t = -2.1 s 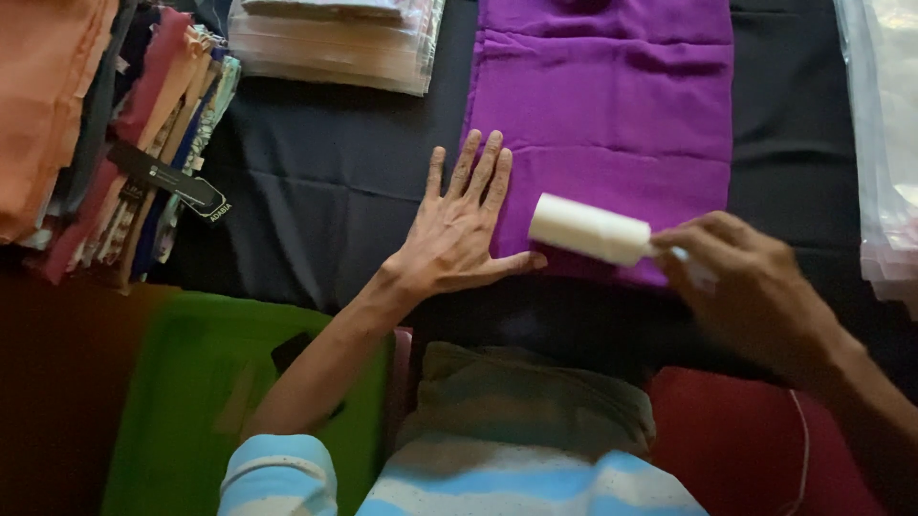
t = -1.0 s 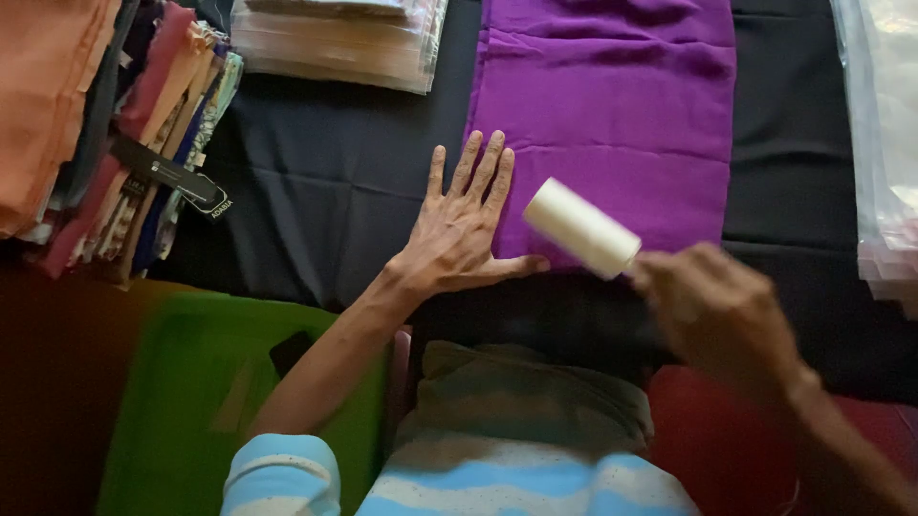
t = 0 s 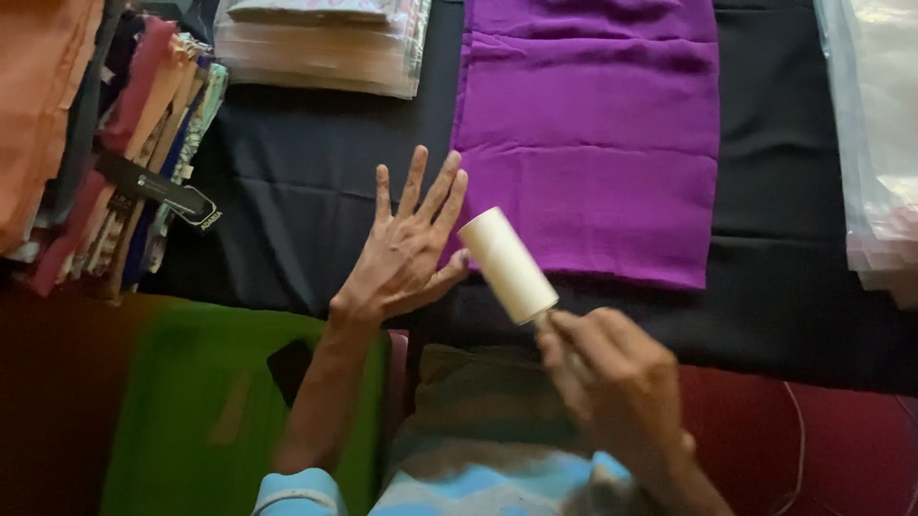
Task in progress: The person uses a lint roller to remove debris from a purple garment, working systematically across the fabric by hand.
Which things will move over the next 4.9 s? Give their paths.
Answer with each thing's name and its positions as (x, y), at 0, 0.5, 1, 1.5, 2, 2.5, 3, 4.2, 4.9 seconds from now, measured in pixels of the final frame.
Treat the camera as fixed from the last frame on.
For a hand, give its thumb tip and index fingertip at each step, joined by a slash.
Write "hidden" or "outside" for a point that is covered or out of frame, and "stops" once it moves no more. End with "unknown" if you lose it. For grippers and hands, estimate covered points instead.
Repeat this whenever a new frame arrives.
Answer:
white lint roller: (519, 282) (672, 257) (502, 281) (664, 242) (491, 218) (679, 171) (539, 151) (560, 91) (541, 55)
left hand: (480, 255)/(466, 171) (467, 267)/(453, 178) (453, 262)/(446, 254) (452, 259)/(445, 255) (457, 229)/(455, 164) (459, 234)/(449, 162) (479, 123)/(448, 131) (505, 106)/(487, 47) (473, 76)/(482, 27)
right hand: (549, 335)/(553, 319) (670, 314)/(681, 310) (525, 335)/(530, 332) (664, 297)/(670, 296) (510, 271)/(515, 264) (676, 220)/(683, 225) (542, 210)/(553, 209) (562, 135)/(577, 117) (552, 100)/(562, 94)

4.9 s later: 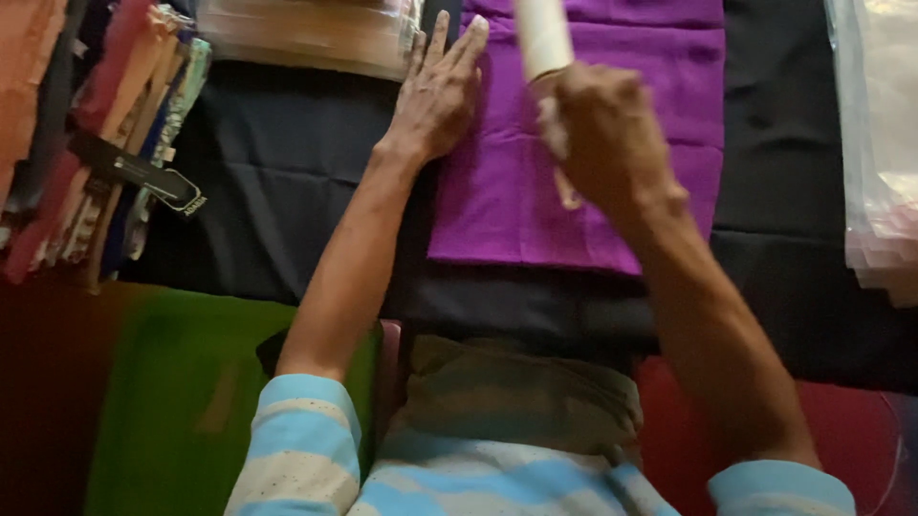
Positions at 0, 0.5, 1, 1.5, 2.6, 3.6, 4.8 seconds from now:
white lint roller: (548, 54) (693, 60) (601, 32) (533, 66) (571, 75) (645, 40) (705, 59)
left hand: (475, 72)/(486, 21) (477, 75)/(486, 32) (451, 36)/(468, 14) (440, 49)/(485, 20) (459, 57)/(490, 20) (528, 94)/(541, 62) (498, 81)/(509, 69)
right hand: (558, 101)/(568, 96) (678, 102)/(680, 122) (639, 52)/(642, 38) (581, 80)/(569, 64) (617, 89)/(610, 79) (692, 57)/(689, 42) (754, 81)/(754, 66)

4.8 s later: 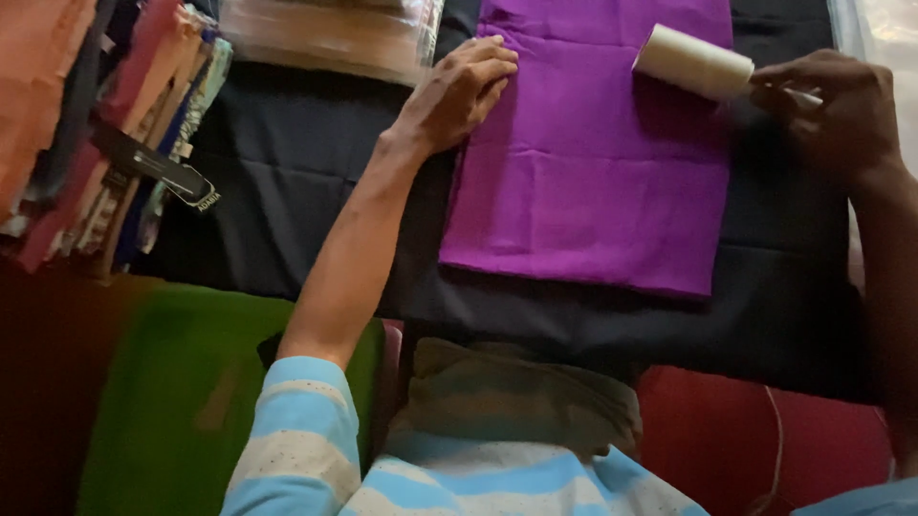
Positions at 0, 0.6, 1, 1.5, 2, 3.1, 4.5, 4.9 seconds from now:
white lint roller: (711, 69) (665, 295) (757, 93) (695, 258) (692, 73) (618, 63) (519, 203) (527, 173)
left hand: (508, 82)/(520, 71) (498, 68)/(508, 58) (499, 63)/(474, 72) (487, 63)/(474, 73) (484, 62)/(472, 70) (483, 70)/(488, 46) (450, 59)/(487, 18) (450, 46)/(479, 18)
right hand: (759, 91)/(759, 77) (730, 312)/(714, 299) (801, 126)/(804, 115) (753, 279)/(744, 262) (739, 103)/(741, 86) (663, 95)/(662, 78) (581, 216)/(566, 211) (593, 190)/(584, 183)

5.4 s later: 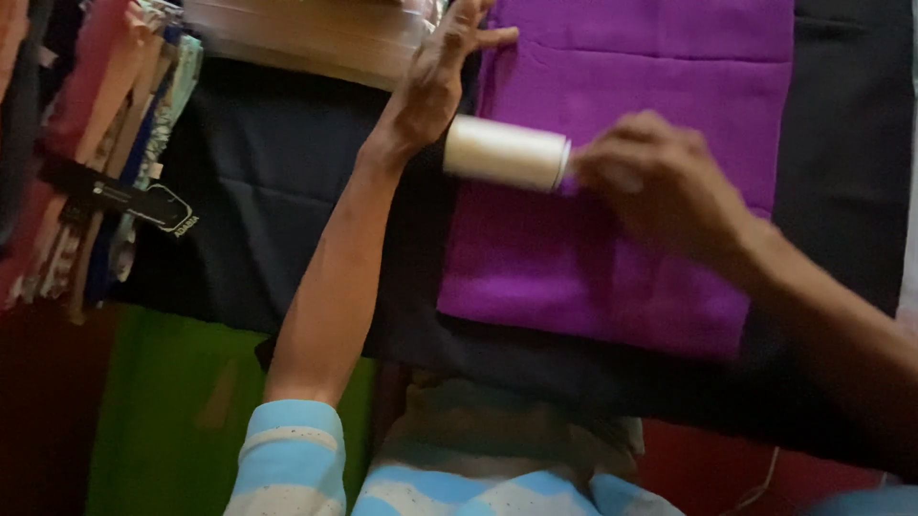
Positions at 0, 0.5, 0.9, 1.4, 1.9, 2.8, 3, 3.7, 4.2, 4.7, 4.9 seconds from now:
white lint roller: (525, 158) (548, 195) (600, 138) (598, 239) (662, 138) (745, 101) (708, 218) (789, 104) (708, 342) (710, 94) (679, 168)
left hand: (456, 28)/outside (491, 1)/(512, 7) (508, 70)/(524, 53) (504, 55)/(520, 42) (501, 58)/(517, 39) (493, 51)/(510, 34) (492, 51)/(510, 30) (493, 54)/(512, 34) stops
right hand: (589, 174)/(577, 166) (625, 213)/(617, 207) (664, 164)/(652, 157) (685, 247)/(671, 252) (725, 171)/(715, 151) (811, 134)/(800, 115) (773, 250)/(766, 229) (847, 153)/(849, 130) (792, 365)/(771, 342) (773, 133)/(766, 112) (747, 200)/(732, 188)

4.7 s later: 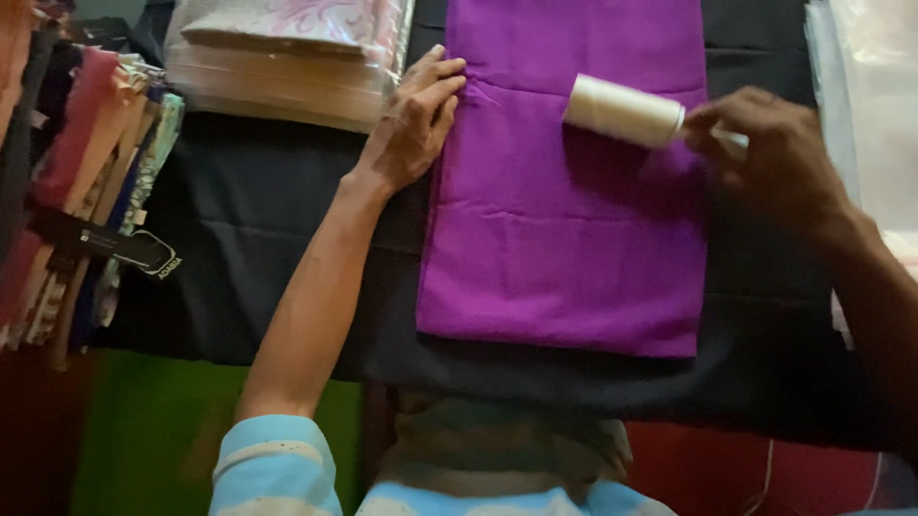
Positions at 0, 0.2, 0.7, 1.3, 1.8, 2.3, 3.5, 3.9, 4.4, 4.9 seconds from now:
white lint roller: (643, 118) (624, 183) (639, 335) (651, 348) (765, 139) (665, 172) hidden (649, 337) (570, 241) (538, 222)
purple garment: (571, 155) (571, 155) (571, 155) (570, 158) (570, 132) (571, 104) (633, 4) (559, 200) (557, 192) (557, 192)
left hand: (454, 96)/(468, 76) (454, 97)/(468, 78) (482, 130)/(483, 112) (459, 319)/(453, 317) (465, 191)/(461, 191) (483, 243)/(481, 201) (414, 70)/(439, 20) (440, 376)/(443, 343) (545, 429)/(556, 342) (533, 428)/(545, 330)
right hand: (699, 148)/(690, 130) (685, 207)/(671, 197) (698, 366)/(689, 343) (673, 375)/(672, 335) (722, 220)/(741, 207) (669, 251)/(685, 178) unknown

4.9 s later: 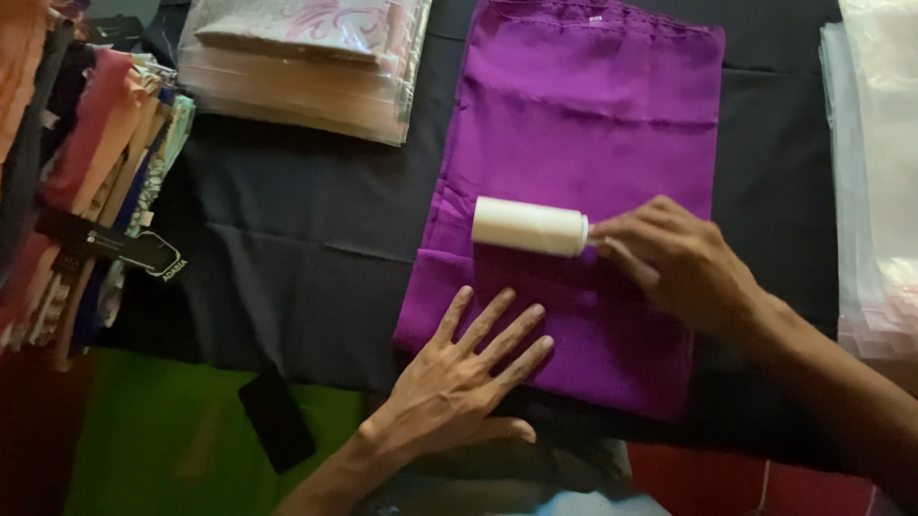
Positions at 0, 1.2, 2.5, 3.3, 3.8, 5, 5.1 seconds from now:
white lint roller: (549, 229) (506, 258) (573, 279) (724, 20) (649, 310) (680, 247) (707, 222)
left hand: (539, 438)/(554, 339) (532, 437)/(554, 337) (525, 443)/(560, 348) (525, 445)/(564, 346) (519, 433)/(567, 355) (501, 379)/(569, 355) (498, 379)/(570, 355)
right hand: (604, 252)/(591, 235) (572, 268)/(555, 251) (639, 299)/(627, 289) (733, 47)/(743, 37) (713, 336)/(700, 312) (725, 304)/(728, 280) (742, 280)/(749, 258)

